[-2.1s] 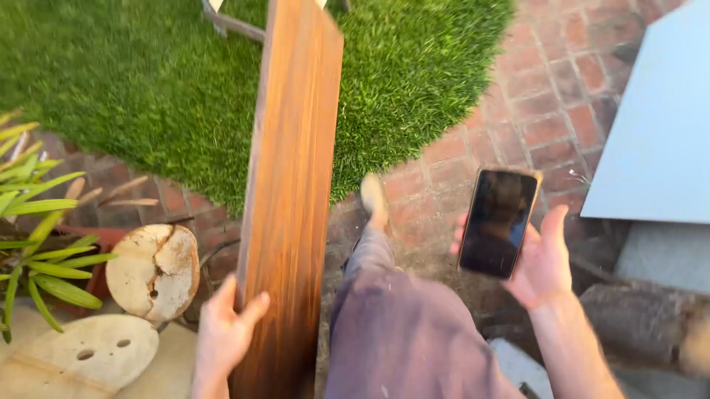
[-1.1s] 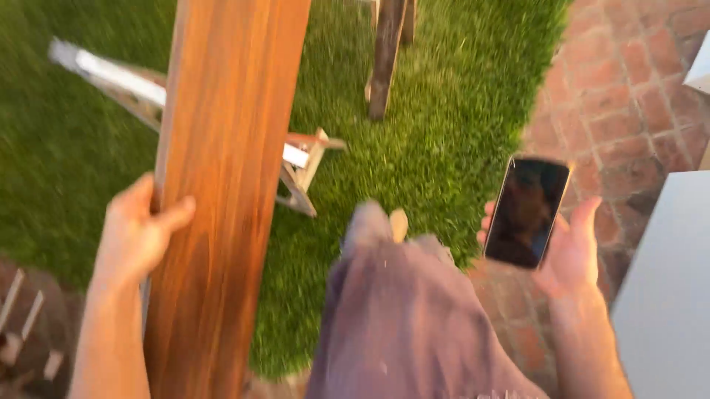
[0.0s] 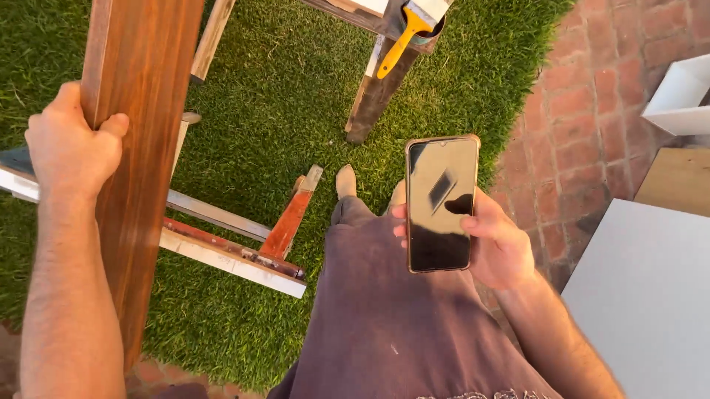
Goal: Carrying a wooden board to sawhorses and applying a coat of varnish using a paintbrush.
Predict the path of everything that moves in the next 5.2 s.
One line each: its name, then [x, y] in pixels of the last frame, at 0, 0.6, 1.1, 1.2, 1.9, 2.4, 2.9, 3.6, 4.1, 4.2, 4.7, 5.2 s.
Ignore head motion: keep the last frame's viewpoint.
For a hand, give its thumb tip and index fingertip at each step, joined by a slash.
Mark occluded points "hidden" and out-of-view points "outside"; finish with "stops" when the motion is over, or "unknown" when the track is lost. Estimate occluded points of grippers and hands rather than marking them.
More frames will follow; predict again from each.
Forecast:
stained wooden board: [135, 122] [201, 108] [230, 107] [230, 108] [227, 132] stops
black smartphone: [440, 204] [478, 179] [494, 174] [497, 163] [553, 131] [577, 130] [497, 114] [372, 95] [371, 53] [370, 55] [337, 92] [311, 166]
left hand: [121, 119]/[95, 119] [238, 132]/[208, 83] [278, 156]/[253, 111] [278, 157]/[253, 112] [501, 220]/[497, 205] [566, 235]/[567, 209] [478, 185]/[442, 151] [411, 161]/[374, 128] [432, 89]/[385, 67] [436, 87]/[388, 68] [385, 108]/[294, 129] [347, 167]/[257, 195]
right hand: [460, 221]/[409, 196] [528, 158]/[450, 160] [548, 153]/[473, 151] [529, 161]/[476, 144] [605, 128]/[525, 113] [634, 124]/[549, 113] [539, 103]/[466, 99] [395, 73]/[350, 92] [384, 22]/[348, 57] [385, 24]/[350, 56] [357, 70]/[327, 90] [338, 159]/[308, 161]

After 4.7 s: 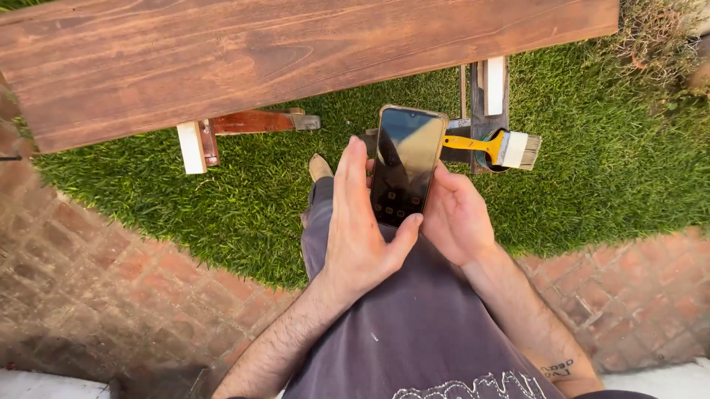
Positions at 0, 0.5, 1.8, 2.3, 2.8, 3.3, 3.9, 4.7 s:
black smartphone: [407, 165] [328, 166] [244, 255] hidden hidden hidden hidden hidden
yellow-handled paintbrush: [493, 146] [493, 146] [493, 146] [493, 146] [493, 146] [502, 152] [530, 131] [364, 83]
small teal varnish can: [495, 161] [495, 161] [495, 161] [495, 161] [495, 161] [495, 161] [506, 157] [503, 142]
left hand: [414, 216]/[358, 146] [345, 202]/[273, 130] [251, 268]/[248, 224] [278, 219]/[259, 206] [418, 164]/[436, 125] [471, 163]/[494, 129] [502, 150]/[512, 132] [359, 130]/[370, 114]
right hand: [433, 171]/[403, 150] [346, 187]/[330, 156] [348, 186]/[350, 176] [420, 212]/[422, 205] [472, 189]/[519, 190] [471, 178]/[526, 160] [481, 162]/[537, 138] [479, 152]/[524, 120]

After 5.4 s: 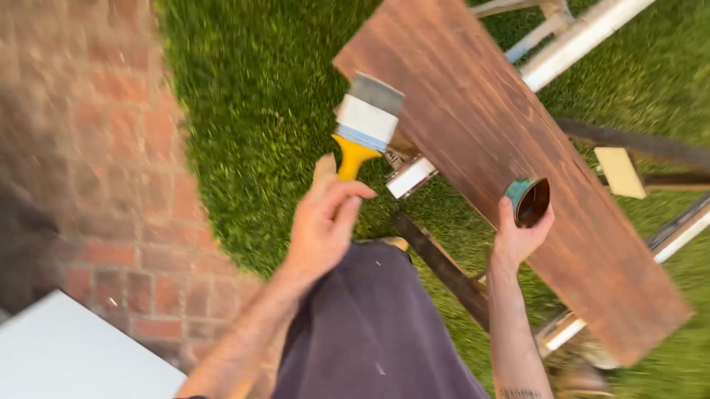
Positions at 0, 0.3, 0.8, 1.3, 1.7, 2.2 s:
yellow-handled paintbrush: [358, 146] [159, 124] [172, 133] [186, 148] [185, 136] [181, 139]
small teal varnish can: [528, 201] [490, 148] [379, 105] stops
left hand: [355, 198]/[372, 196] [173, 164]/[186, 153] [179, 155]/[193, 150] [193, 167]/[204, 161] [194, 159]/[204, 151] [189, 159]/[201, 153]
right hand: [499, 196]/[544, 196] [476, 143]/[519, 152] [415, 1]/outside outside outside [298, 79]/[267, 85]

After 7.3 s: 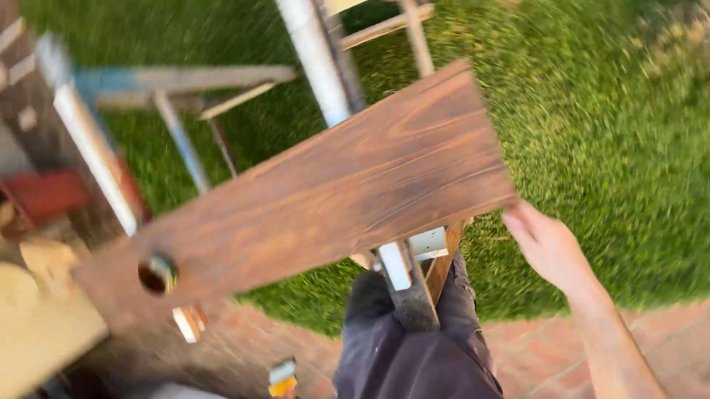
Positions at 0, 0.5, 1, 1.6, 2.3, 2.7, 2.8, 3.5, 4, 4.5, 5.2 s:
yellow-handled paintbrush: hidden outside outside outside [13, 390] [13, 388] [14, 388] [0, 398] outside outside [49, 356]
small teal varnish can: [158, 274] [158, 274] [155, 277] [146, 319] [149, 313] [144, 313] [143, 312] [127, 319] [115, 328] [117, 331] [121, 318]
right hand: [505, 219]/[505, 202] [254, 320]/[251, 288] [142, 313]/[123, 279] [127, 349]/[88, 327] [133, 339]/[86, 320] [124, 339]/[81, 317] [121, 338]/[81, 318] [106, 350]/[61, 326] [90, 360]/[51, 340] [90, 362]/[55, 342] [101, 348]/[52, 323]

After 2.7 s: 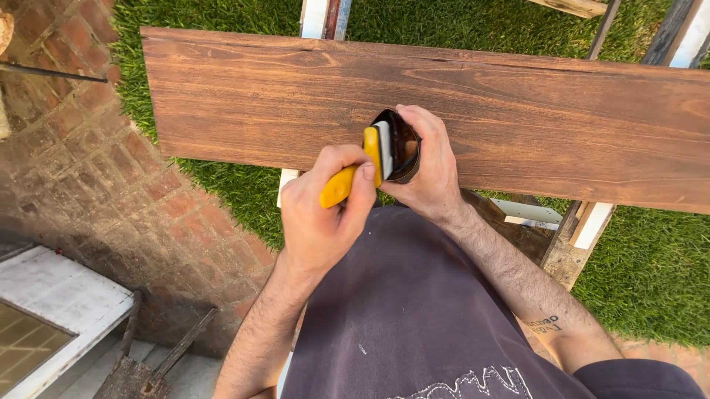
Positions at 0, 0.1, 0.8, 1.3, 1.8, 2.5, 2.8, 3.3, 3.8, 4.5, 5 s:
yellow-handled paintbrush: [368, 158] [376, 159] [318, 162] [254, 169] [239, 179] [253, 136] [252, 131] [170, 109] [121, 118] [134, 139] [109, 176]
small teal varnish can: [398, 146] [400, 145] [376, 143] [350, 146] [345, 151] [348, 138] [349, 128] [376, 128] [365, 133] [361, 134] [358, 134]
left hand: [364, 162]/[371, 162] [365, 163]/[374, 161] [301, 171]/[310, 166] [236, 164]/[248, 167] [224, 172]/[232, 175] [181, 124]/[234, 134] [178, 124]/[230, 128] [133, 113]/[152, 113] [98, 117]/[111, 118] [114, 144]/[126, 142] [89, 179]/[99, 179]
right hand: [377, 166]/[402, 109] [378, 163]/[403, 110] [346, 168]/[370, 104] [307, 171]/[330, 117] [298, 173]/[325, 121] [311, 162]/[356, 94] [312, 152]/[355, 87] [331, 150]/[379, 89] [320, 154]/[359, 95] [314, 158]/[350, 100] [309, 159]/[342, 101]

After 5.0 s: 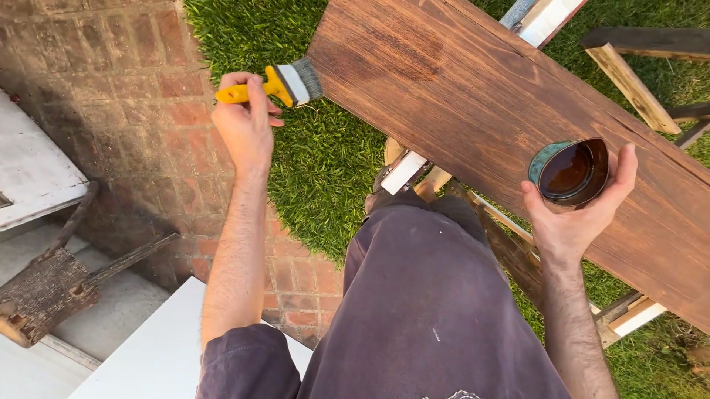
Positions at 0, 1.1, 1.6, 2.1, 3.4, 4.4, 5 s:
yellow-handled paintbrush: [274, 86] [321, 23] outside hidden [275, 10] [391, 87] [440, 129]
small teal varnish can: [569, 173] [553, 158] [555, 147] [566, 144] [549, 140] [582, 160] [607, 167]
left hand: [255, 81]/[260, 84] [324, 4]/[325, 8] outside unknown
right hand: [525, 179]/[630, 151] [514, 164]/[612, 134] [517, 152]/[614, 123] [525, 151]/[626, 122] [509, 152]/[604, 119] [540, 168]/[641, 142] [562, 175]/[667, 144]

